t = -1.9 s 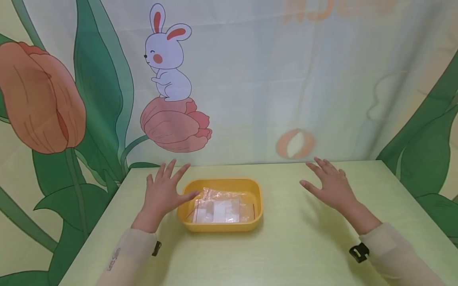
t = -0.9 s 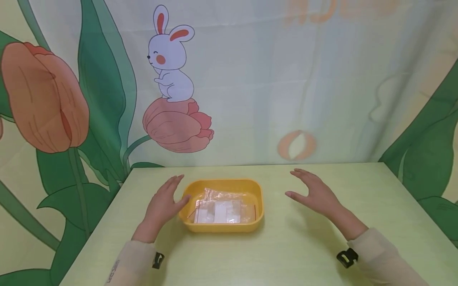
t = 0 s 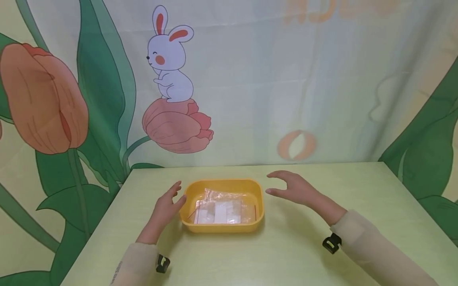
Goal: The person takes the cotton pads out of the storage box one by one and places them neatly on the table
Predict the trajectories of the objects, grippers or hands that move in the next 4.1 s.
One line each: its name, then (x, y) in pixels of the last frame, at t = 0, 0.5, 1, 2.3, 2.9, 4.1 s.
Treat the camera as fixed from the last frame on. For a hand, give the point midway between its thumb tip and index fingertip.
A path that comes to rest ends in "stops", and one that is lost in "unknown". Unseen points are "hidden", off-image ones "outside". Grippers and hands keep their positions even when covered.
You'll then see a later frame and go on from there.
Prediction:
right hand: (259, 179) (251, 178) (243, 175) (225, 179) (223, 183) (223, 191)

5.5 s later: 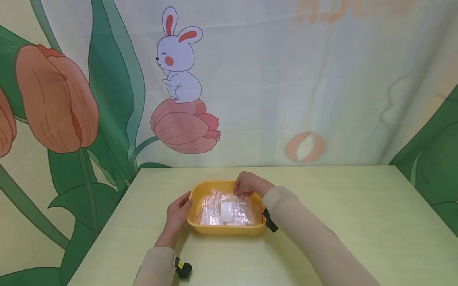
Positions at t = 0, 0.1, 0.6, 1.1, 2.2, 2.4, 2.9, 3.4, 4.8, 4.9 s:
clear zip bag with white cotton pad: (230, 211) (230, 210) (230, 206) (231, 201) (242, 189) (247, 187) (259, 188) (274, 193) (309, 202) (311, 204)
right hand: (229, 189) (229, 188) (230, 183) (231, 179) (241, 170) (246, 169) (259, 171) (274, 176) (305, 186) (306, 188)

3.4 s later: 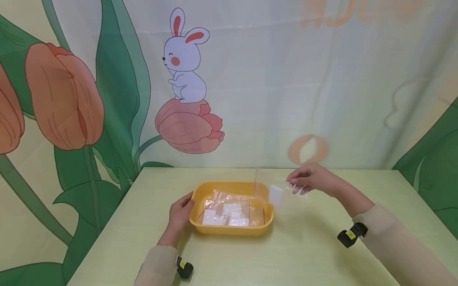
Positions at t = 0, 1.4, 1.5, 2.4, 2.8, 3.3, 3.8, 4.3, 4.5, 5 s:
clear zip bag with white cotton pad: (277, 195) (312, 204) (314, 206) (326, 216) (327, 218) (327, 219) stops
right hand: (277, 178) (308, 189) (308, 190) (324, 199) (326, 201) (327, 204) (329, 208) stops

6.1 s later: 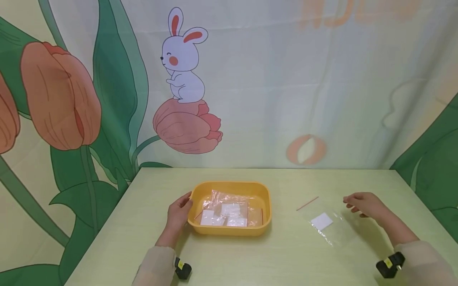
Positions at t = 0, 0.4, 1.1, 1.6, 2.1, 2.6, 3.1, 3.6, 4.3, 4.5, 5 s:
right hand: (327, 193) (317, 187) (293, 176) (280, 171) (266, 167) (254, 166) (241, 167) (232, 171) (228, 179) (229, 180) (229, 187)

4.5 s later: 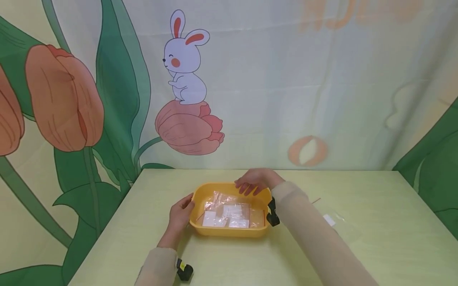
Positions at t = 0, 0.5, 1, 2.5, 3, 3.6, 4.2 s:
clear zip bag with white cotton pad: (227, 217) (227, 217) (227, 215) (229, 211) (229, 207) (235, 202) (241, 198)
right hand: (231, 181) (231, 189) (231, 193) (231, 191) (231, 187) (233, 181) (239, 177)

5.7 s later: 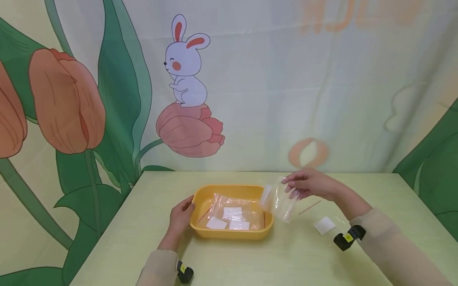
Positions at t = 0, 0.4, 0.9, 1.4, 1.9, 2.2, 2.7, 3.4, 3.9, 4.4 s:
clear zip bag with white cotton pad: (279, 200) (294, 197) (311, 200) (321, 205) (326, 211) (331, 216) (338, 220) stops
right hand: (274, 180) (287, 177) (302, 181) (313, 185) (320, 191) (327, 196) (336, 203) (338, 208) (338, 211) (337, 212)

